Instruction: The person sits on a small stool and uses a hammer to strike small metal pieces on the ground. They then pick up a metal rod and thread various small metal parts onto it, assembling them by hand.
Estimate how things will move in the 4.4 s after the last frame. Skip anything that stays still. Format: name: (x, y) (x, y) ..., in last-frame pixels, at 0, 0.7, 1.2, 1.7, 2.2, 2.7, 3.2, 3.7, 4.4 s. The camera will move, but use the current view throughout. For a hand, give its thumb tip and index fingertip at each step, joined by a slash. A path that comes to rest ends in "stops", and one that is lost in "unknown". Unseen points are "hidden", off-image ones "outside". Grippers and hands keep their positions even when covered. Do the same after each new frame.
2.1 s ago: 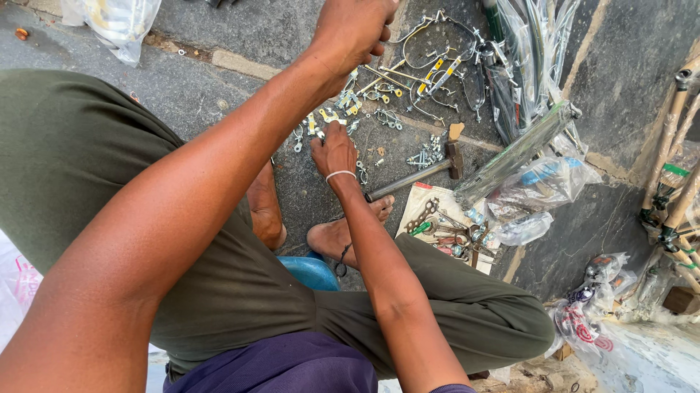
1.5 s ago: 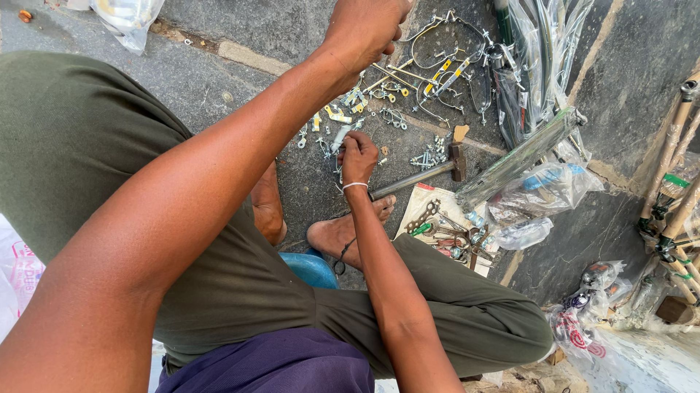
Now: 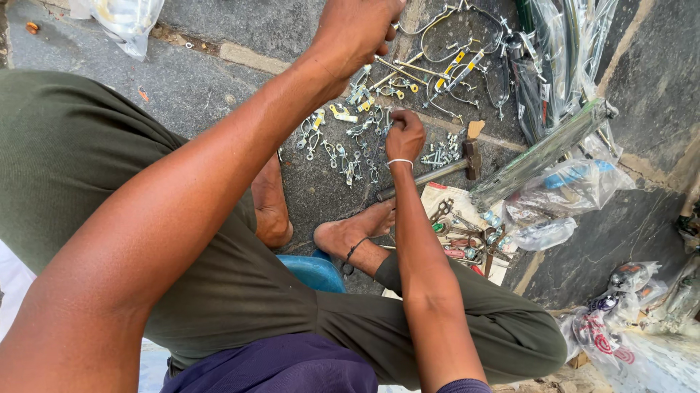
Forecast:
U-shaped brake stirrup with rod: hidden outside outside outside (406, 34) (390, 49) (390, 47) (340, 76) (340, 76)
small curved metal clamp with bolt: (442, 109) (442, 109) (442, 109) hidden hidden hidden (430, 106) (482, 219) (469, 204)
metal link with yellow label: (450, 70) (450, 70) (450, 70) (443, 78) (392, 109) (381, 102) (366, 93) stops
left hand: (403, 6)/(394, 27) outside/(396, 22) (400, 1)/(387, 28) (404, 5)/(390, 30) (400, 47)/(388, 47) (345, 118)/(347, 112) (340, 97)/(336, 91) (435, 225)/(458, 215) (450, 188)/(449, 205)
right hand: (405, 126)/(397, 116) (362, 99)/(363, 89) (330, 90)/(338, 81) (441, 85)/(437, 93) (423, 74)/(404, 94) (433, 86)/(413, 97) (426, 123)/(418, 141) (506, 187)/(469, 183) (466, 207)/(464, 188)

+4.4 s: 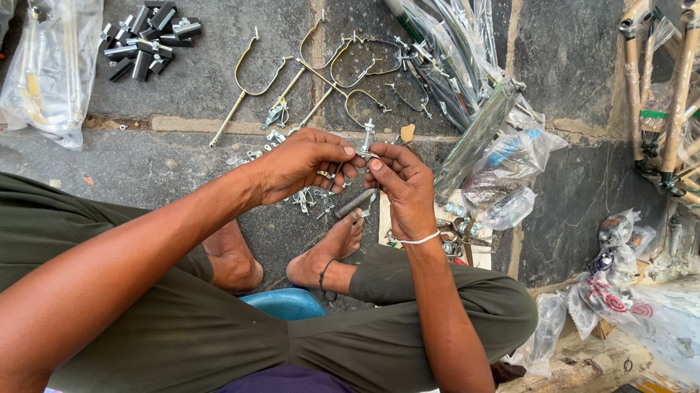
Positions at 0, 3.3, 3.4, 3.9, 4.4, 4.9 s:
small curved metal clamp with bolt: (363, 155) (287, 136) (307, 122) (368, 168) (372, 178) (380, 185)
small silver open-ended wrench: hidden hidden (471, 261) (495, 157) (446, 158) (405, 188)
left hand: (350, 149)/(358, 165) (265, 129)/(248, 107) (281, 128)/(269, 112) (362, 172)/(356, 160) (374, 190)/(370, 177) (383, 199)/(373, 189)
right hand: (374, 162)/(372, 148) (457, 270)/(458, 271) (484, 266)/(481, 266) (519, 166)/(512, 152) (463, 155)/(459, 133) (413, 196)/(400, 182)

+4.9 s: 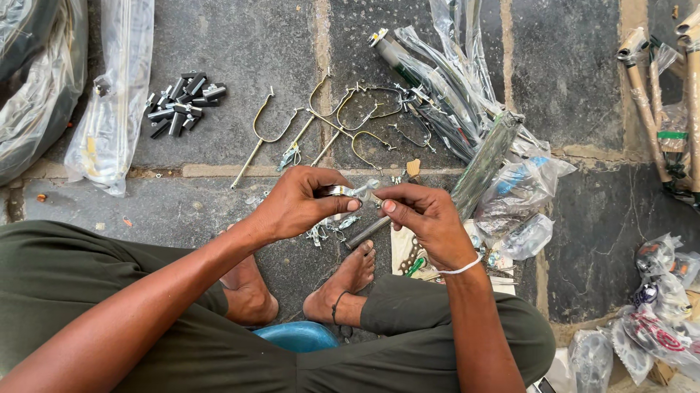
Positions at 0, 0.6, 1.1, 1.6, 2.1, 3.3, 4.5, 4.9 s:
small curved metal clamp with bolt: (346, 191) (354, 184) (327, 155) (356, 200) (363, 218) (361, 179) (359, 192) (344, 172)
small silver open-ended wrench: (380, 200) (369, 191) (342, 180) (380, 203) (384, 216) (375, 181) (374, 195) (352, 179)
left hand: (356, 209)/(351, 202) (356, 195)/(352, 184) (324, 164)/(310, 162) (355, 215)/(356, 217) (357, 234)/(356, 236) (363, 194)/(364, 185) (365, 217)/(323, 207) (352, 187)/(316, 186)
right hand: (386, 207)/(377, 195) (380, 188)/(369, 190) (348, 193)/(335, 190) (394, 199)/(386, 204) (387, 210)/(378, 209) (385, 181)/(380, 181) (376, 195)/(379, 176) (354, 177)/(367, 170)

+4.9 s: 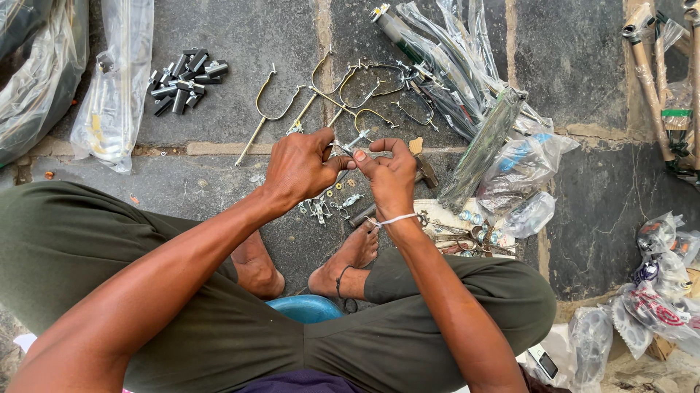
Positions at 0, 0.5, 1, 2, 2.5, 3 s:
small curved metal clamp with bolt: (347, 148) (342, 128) (346, 144) hidden hidden hidden
small silver open-ended wrench: (354, 156) (376, 162) (384, 149) hidden hidden hidden
dark U-shaped metal clamp: (396, 86) (396, 86) (396, 86) (396, 86) (396, 86) (386, 57)
left hand: (354, 163)/(320, 162) (318, 110)/(327, 147) (322, 133)/(311, 172) (315, 160)/(302, 158) (385, 103)/(387, 92) (389, 86)/(388, 81)
right hand: (356, 154)/(369, 148) (382, 142)/(359, 158) (377, 149)/(361, 168) (679, 202)/(677, 202) unknown

